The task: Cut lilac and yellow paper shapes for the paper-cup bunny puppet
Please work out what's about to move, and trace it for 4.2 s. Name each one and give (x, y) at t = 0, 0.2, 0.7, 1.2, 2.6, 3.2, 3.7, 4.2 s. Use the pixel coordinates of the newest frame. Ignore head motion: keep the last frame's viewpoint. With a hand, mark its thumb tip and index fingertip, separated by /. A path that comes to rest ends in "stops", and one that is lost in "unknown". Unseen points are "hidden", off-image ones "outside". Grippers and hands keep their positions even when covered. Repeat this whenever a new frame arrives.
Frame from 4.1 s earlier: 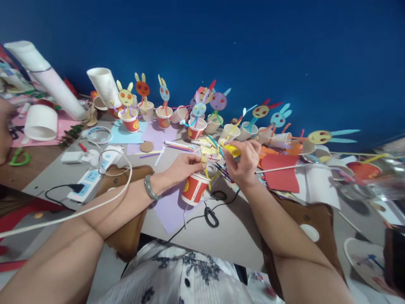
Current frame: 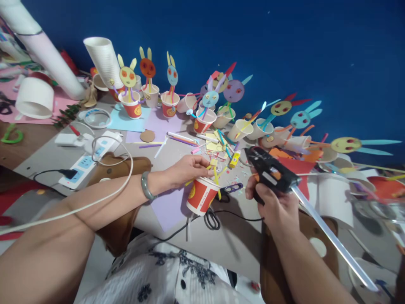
black hot glue gun: (271, 171) (248, 180) (242, 181) stops
right hand: (252, 181)/(252, 182) (240, 189)/(237, 194) (236, 188)/(238, 201) (238, 188)/(237, 203) (237, 188)/(236, 203) (237, 188)/(236, 200) stops

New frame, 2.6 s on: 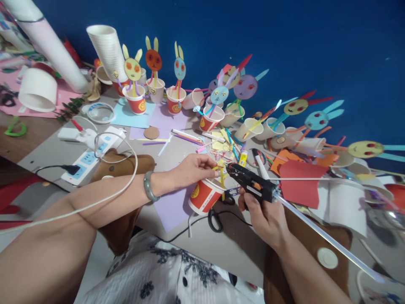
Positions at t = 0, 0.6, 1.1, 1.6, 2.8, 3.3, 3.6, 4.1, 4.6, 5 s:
red paper cup with yellow straws: (206, 196) (205, 196) (205, 196) (205, 196) (205, 197) (204, 197) (204, 196) (197, 209) (203, 194) (209, 161)
black hot glue gun: (252, 182) (254, 183) (253, 184) (252, 185) (254, 185) (254, 187) (254, 187) (283, 169) (265, 173) (261, 178)
left hand: (222, 176)/(217, 171) (223, 176)/(218, 171) (223, 177)/(218, 171) (223, 177)/(217, 171) (222, 177)/(218, 172) (222, 178)/(217, 172) (223, 177)/(217, 172) (224, 201)/(221, 190) (218, 166)/(213, 159) (207, 135)/(204, 133)
right hand: (245, 192)/(243, 208) (245, 192)/(243, 204) (245, 193)/(245, 205) (245, 193)/(244, 203) (246, 194)/(246, 204) (244, 194)/(244, 201) (243, 196)/(245, 203) (268, 173)/(279, 170) (255, 172)/(276, 179) (251, 174)/(263, 168)

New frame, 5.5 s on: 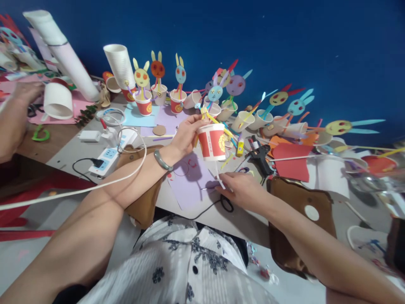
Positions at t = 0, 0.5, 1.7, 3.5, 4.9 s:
red paper cup with yellow straws: (213, 142) (217, 150) (175, 128) (178, 128) (178, 128)
lilac paper sheet with drawn circle: (190, 182) (190, 182) (190, 182) (210, 166) (225, 125)
left hand: (209, 120)/(205, 120) (220, 130)/(214, 126) (219, 191)/(215, 184) (207, 152)/(209, 147) (201, 125)/(197, 124)
right hand: (219, 185)/(219, 181) (224, 167)/(229, 148) (173, 136)/(179, 129) (264, 171)/(258, 163) (244, 180)/(245, 178)

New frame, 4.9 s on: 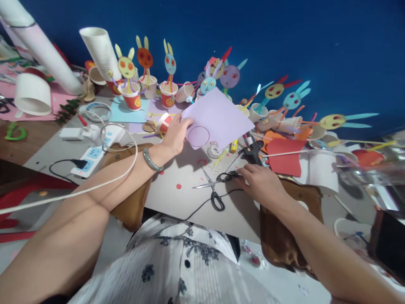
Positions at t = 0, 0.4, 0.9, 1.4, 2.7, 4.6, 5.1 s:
lilac paper sheet with drawn circle: (216, 121) (216, 104) (202, 98) (215, 100) (227, 113) (252, 145) (245, 136)
black-handled scissors: (215, 187) (214, 183) (239, 156) (273, 146) (241, 153) (292, 154) (280, 149)
left hand: (192, 120)/(188, 119) (189, 117)/(184, 115) (188, 110)/(190, 116) (200, 123)/(199, 119) (217, 136)/(213, 132) (224, 160)/(219, 154) (227, 150)/(220, 149)
right hand: (237, 176)/(238, 175) (228, 179)/(227, 181) (263, 161)/(255, 155) (250, 152)/(249, 144) (227, 169)/(230, 172) (288, 150)/(254, 150) (249, 153)/(256, 160)

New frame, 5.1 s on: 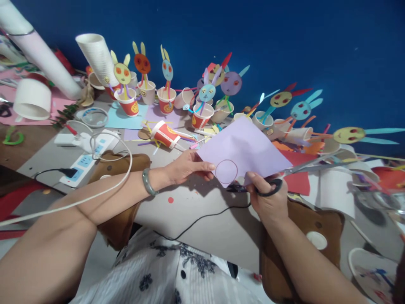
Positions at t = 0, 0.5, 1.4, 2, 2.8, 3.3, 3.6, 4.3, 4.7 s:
lilac paper sheet with drawn circle: (242, 152) (238, 156) (209, 131) (217, 140) (220, 143) (221, 143) (221, 143) (222, 140) (222, 139)
black-handled scissors: (278, 178) (278, 182) (232, 179) stops
left hand: (220, 168)/(215, 164) (226, 177)/(219, 182) (209, 149)/(209, 163) (219, 159)/(218, 169) (219, 162)/(219, 171) stops
right hand: (247, 170)/(255, 178) (244, 174)/(254, 186) (220, 191)/(221, 192) (223, 192)/(222, 196) (222, 191)/(222, 196) (223, 190)/(222, 196) (222, 190)/(223, 196) stops

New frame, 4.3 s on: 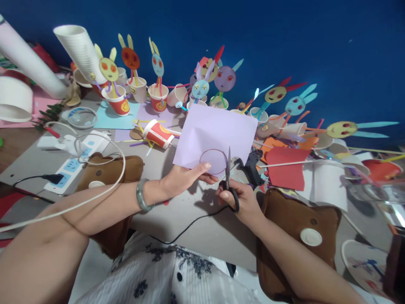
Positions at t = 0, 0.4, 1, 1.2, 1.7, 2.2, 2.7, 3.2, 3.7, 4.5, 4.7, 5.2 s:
lilac paper sheet with drawn circle: (216, 139) (216, 138) (217, 136) (217, 136) (217, 134) (217, 133) (218, 131) (220, 133) (223, 136) (223, 137) (222, 139) (225, 139)
left hand: (213, 162)/(213, 172) (213, 162)/(214, 173) (212, 163)/(212, 174) (212, 162)/(211, 173) (213, 161)/(209, 173) (213, 159)/(208, 171) (213, 158)/(207, 172) (211, 156)/(204, 167) (212, 159)/(205, 170) (209, 158)/(205, 169) (211, 157)/(206, 165) (211, 160)/(205, 171)
right hand: (218, 191)/(219, 197) (217, 191)/(221, 198) (217, 191)/(222, 198) (216, 190)/(224, 198) stops

